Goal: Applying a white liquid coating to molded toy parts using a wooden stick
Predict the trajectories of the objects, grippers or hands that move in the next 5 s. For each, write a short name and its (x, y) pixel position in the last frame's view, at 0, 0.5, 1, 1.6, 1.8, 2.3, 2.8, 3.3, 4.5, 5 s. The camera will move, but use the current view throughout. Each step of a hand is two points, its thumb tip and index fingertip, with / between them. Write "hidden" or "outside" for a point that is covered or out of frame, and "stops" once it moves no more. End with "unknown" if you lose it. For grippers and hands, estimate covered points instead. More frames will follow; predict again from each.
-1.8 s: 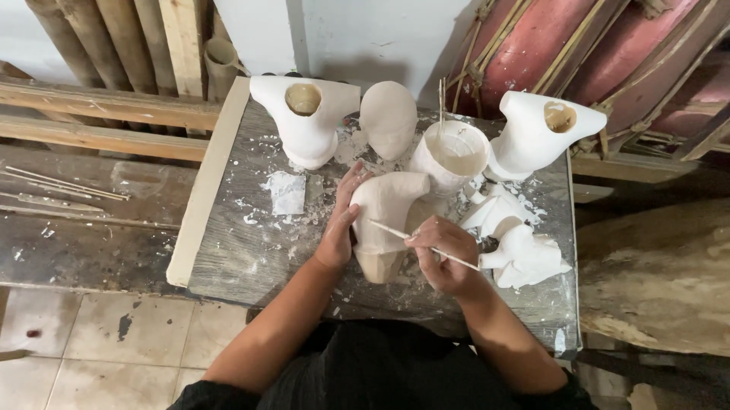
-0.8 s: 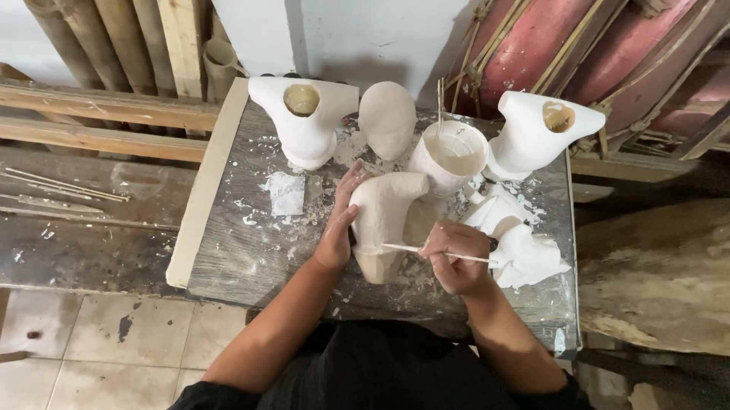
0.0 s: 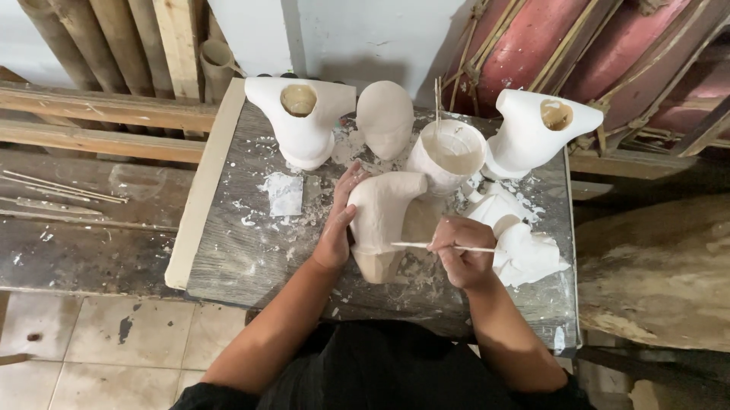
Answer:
thin white-coated wooden applicator stick: (444, 246) (499, 140) (462, 135) (501, 146) (529, 145) (460, 233) (448, 235) (446, 242) (438, 237) (447, 229)
right hand: (435, 243)/(430, 255) (484, 145)/(492, 146) (448, 145)/(449, 150) (500, 135)/(490, 146) (529, 139)/(513, 138) (466, 234)/(468, 233) (449, 238)/(449, 241) (449, 243)/(448, 246) (437, 240)/(437, 245) (451, 230)/(450, 234)

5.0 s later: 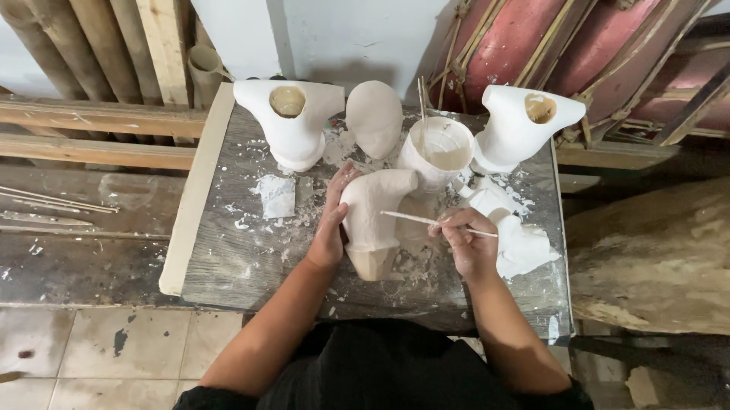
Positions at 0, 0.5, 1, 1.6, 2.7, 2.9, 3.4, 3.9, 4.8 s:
thin white-coated wooden applicator stick: (439, 223) (443, 226) (446, 226) (448, 219) (448, 231) (449, 227) (420, 241) (422, 246) (449, 220)
right hand: (443, 224)/(442, 228) (447, 227)/(445, 229) (449, 227)/(448, 230) (450, 221)/(449, 223) (449, 231)/(449, 234) (451, 226)/(452, 230) (415, 241)/(408, 244) (420, 244)/(413, 252) (453, 219)/(441, 221)

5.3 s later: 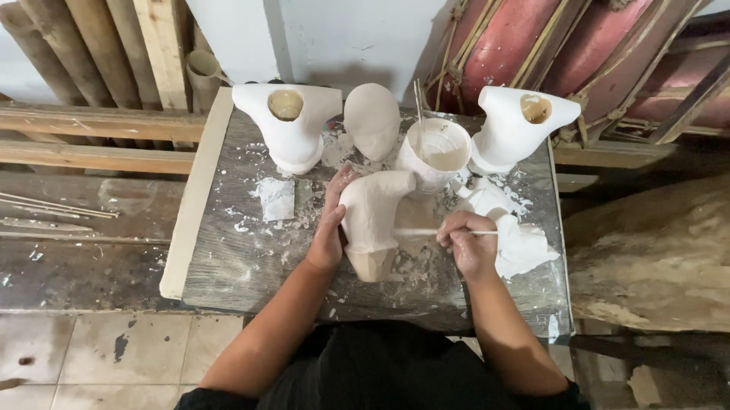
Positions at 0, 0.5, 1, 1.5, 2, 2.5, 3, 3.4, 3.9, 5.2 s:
white-coated toy torso with bare wooden base: (372, 222) (371, 224) (370, 227) (370, 229) (370, 228) (369, 232) (369, 212) (365, 206) (371, 204) (372, 195)
thin white-coated wooden applicator stick: (445, 232) (479, 200) (437, 150) (435, 141) (468, 152) (490, 154) (474, 162) (450, 210) (450, 197) (444, 212)
left hand: (342, 209)/(355, 173) (341, 208)/(355, 173) (337, 208)/(354, 175) (337, 208)/(354, 174) (336, 207)/(354, 175) (335, 208)/(352, 180) (344, 181)/(364, 156) (334, 172)/(355, 159) (336, 182)/(353, 154) (389, 250)/(335, 171)
right hand: (451, 233)/(443, 237) (487, 199)/(494, 195) (436, 153)/(432, 154) (432, 155)/(431, 160) (466, 157)/(456, 153) (503, 146)/(508, 154) (492, 178)/(487, 166) (457, 217)/(452, 215) (460, 225)/(452, 209) (443, 220)/(445, 216)

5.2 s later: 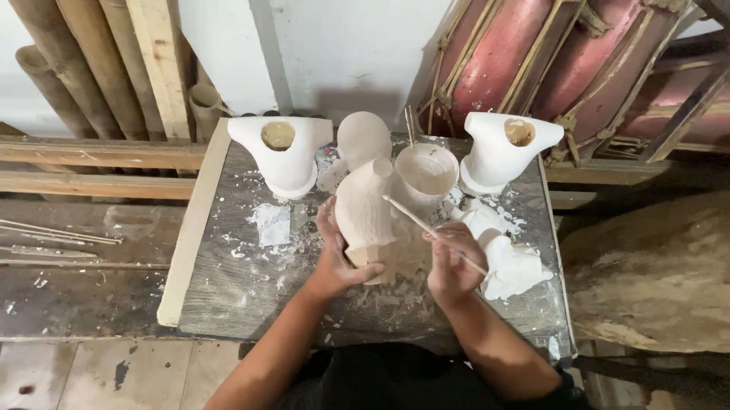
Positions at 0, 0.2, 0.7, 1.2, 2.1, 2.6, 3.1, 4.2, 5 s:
thin white-coated wooden applicator stick: (435, 235) (446, 222) (435, 232) (432, 242) (432, 237) (431, 245) (431, 246) (435, 247) (428, 250)
right hand: (434, 243)/(436, 239) (448, 232)/(449, 225) (431, 234)/(424, 231) (430, 243)/(421, 245) (429, 237)/(421, 238) (430, 246)/(419, 245) (430, 243)/(422, 249) (433, 247)/(425, 253) (424, 249)/(418, 256)

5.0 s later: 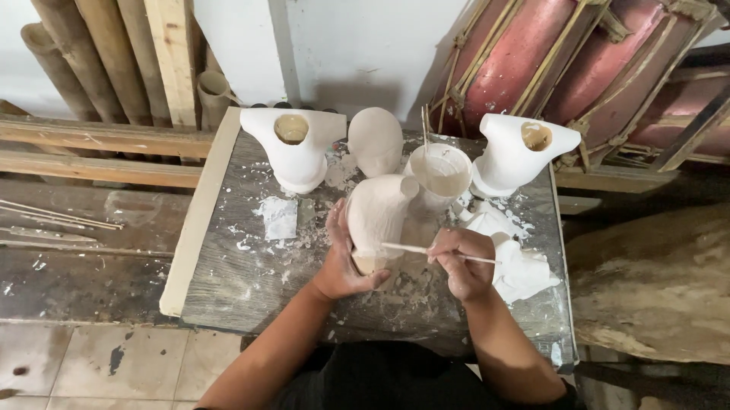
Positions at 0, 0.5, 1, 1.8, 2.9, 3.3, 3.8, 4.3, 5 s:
thin white-coated wooden applicator stick: (439, 253) (452, 225) (427, 234) (447, 236) (497, 190) (436, 174) (508, 161) (441, 223) (443, 224)
left hand: (389, 276)/(338, 201) (390, 276)/(339, 198) (387, 274)/(335, 199) (386, 272)/(332, 199) (385, 272)/(329, 199) (380, 274)/(329, 198) (364, 268)/(330, 198) (363, 268)/(328, 196) (371, 274)/(335, 201)
right hand: (436, 251)/(429, 259) (463, 231)/(452, 228) (435, 232)/(427, 233) (452, 231)/(442, 235) (504, 185)/(502, 187) (435, 178)/(434, 176) (535, 159)/(527, 156) (467, 217)/(461, 217) (462, 226)/(453, 225)

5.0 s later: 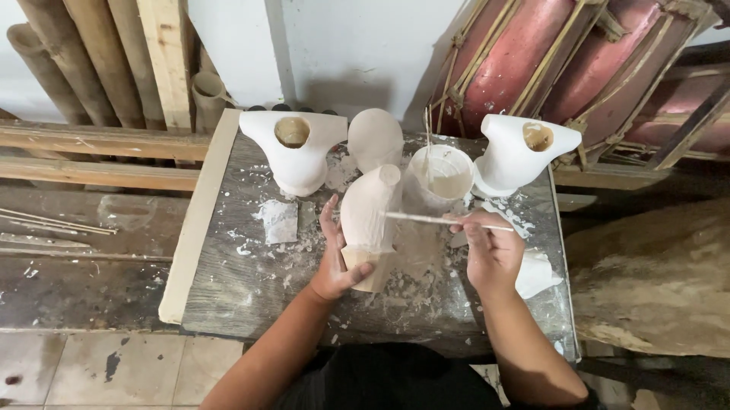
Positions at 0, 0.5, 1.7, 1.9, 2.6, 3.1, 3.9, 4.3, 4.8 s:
thin white-coated wooden applicator stick: (448, 222) (440, 240) (451, 214) (434, 244) (444, 211) (438, 236) (435, 243) (433, 230) (431, 244)
left hand: (375, 273)/(337, 200) (367, 269)/(334, 194) (344, 261)/(331, 190) (346, 264)/(334, 190) (339, 261)/(334, 192) (338, 259)/(333, 189) (334, 256)/(329, 192) (348, 264)/(335, 186) (350, 262)/(337, 188)
right hand: (467, 223)/(458, 223) (459, 239)/(449, 240) (473, 227)/(462, 226) (455, 251)/(446, 251) (463, 224)/(452, 221) (463, 244)/(453, 242) (455, 244)/(446, 244) (452, 238)/(444, 236) (456, 246)/(447, 245)

